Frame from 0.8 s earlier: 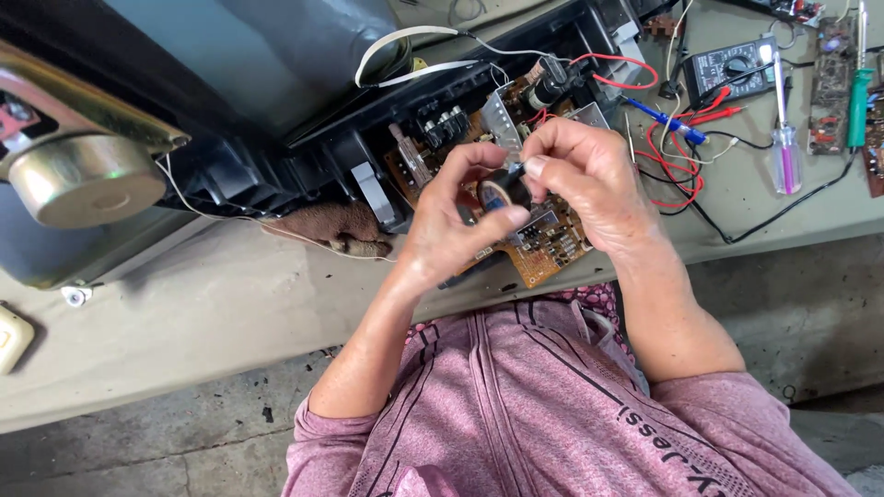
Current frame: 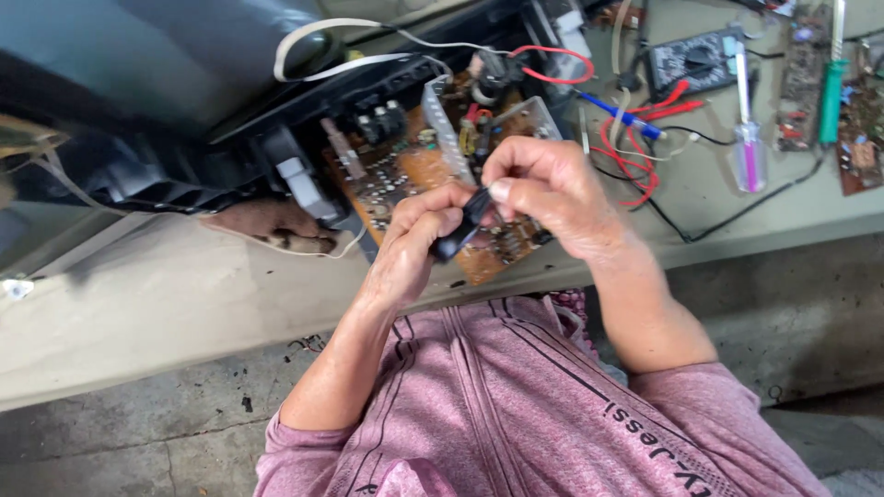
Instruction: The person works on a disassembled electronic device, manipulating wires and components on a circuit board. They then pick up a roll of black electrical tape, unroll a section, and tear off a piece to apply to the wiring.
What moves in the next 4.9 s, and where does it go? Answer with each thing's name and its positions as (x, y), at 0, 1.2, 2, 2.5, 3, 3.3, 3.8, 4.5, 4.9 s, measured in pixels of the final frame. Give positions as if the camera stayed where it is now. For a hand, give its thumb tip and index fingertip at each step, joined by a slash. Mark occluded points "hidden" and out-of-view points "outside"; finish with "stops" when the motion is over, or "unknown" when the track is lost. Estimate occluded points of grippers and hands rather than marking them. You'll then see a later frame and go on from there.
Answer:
roll of black electrical tape: (464, 224) (450, 238) (504, 232) (518, 245) (527, 232) (530, 244) (508, 249) (467, 255) (419, 283)
left hand: (461, 218)/(489, 220) (447, 244)/(448, 241) (478, 224)/(479, 217) (455, 241)/(460, 238) (441, 244)/(476, 230) (482, 251)/(487, 236) (469, 259)/(470, 259) (420, 261)/(424, 269) (390, 275)/(397, 281)
right hand: (490, 195)/(486, 195) (757, 148)/(742, 143) (506, 261)/(510, 245) (539, 271)/(530, 255) (536, 257)/(532, 238) (539, 265)/(538, 252) (548, 257)/(522, 227) (676, 125)/(679, 104) (633, 118)/(648, 104)

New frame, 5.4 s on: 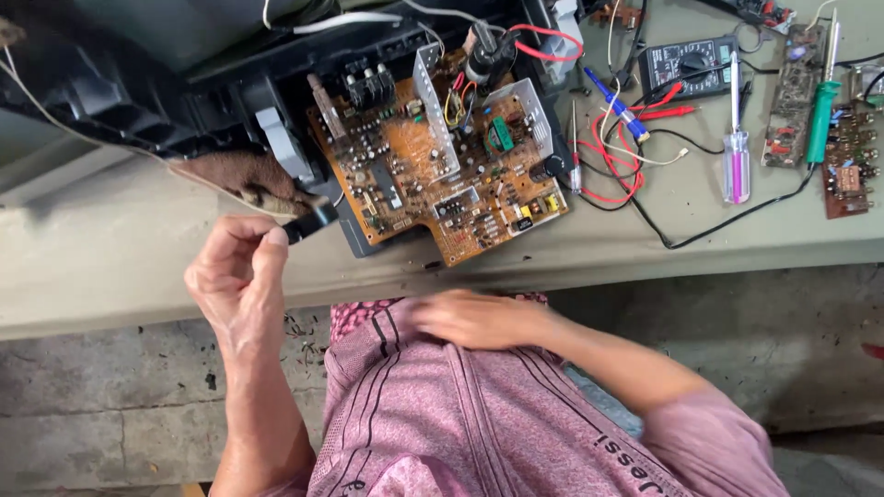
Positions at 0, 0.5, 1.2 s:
roll of black electrical tape: (316, 217) (336, 251) (358, 254)
left hand: (277, 234)/(281, 240) (296, 265)/(301, 276) (319, 262)/(321, 270)
right hand: (427, 331)/(412, 333) (360, 337)/(353, 315) (364, 357)/(363, 342)

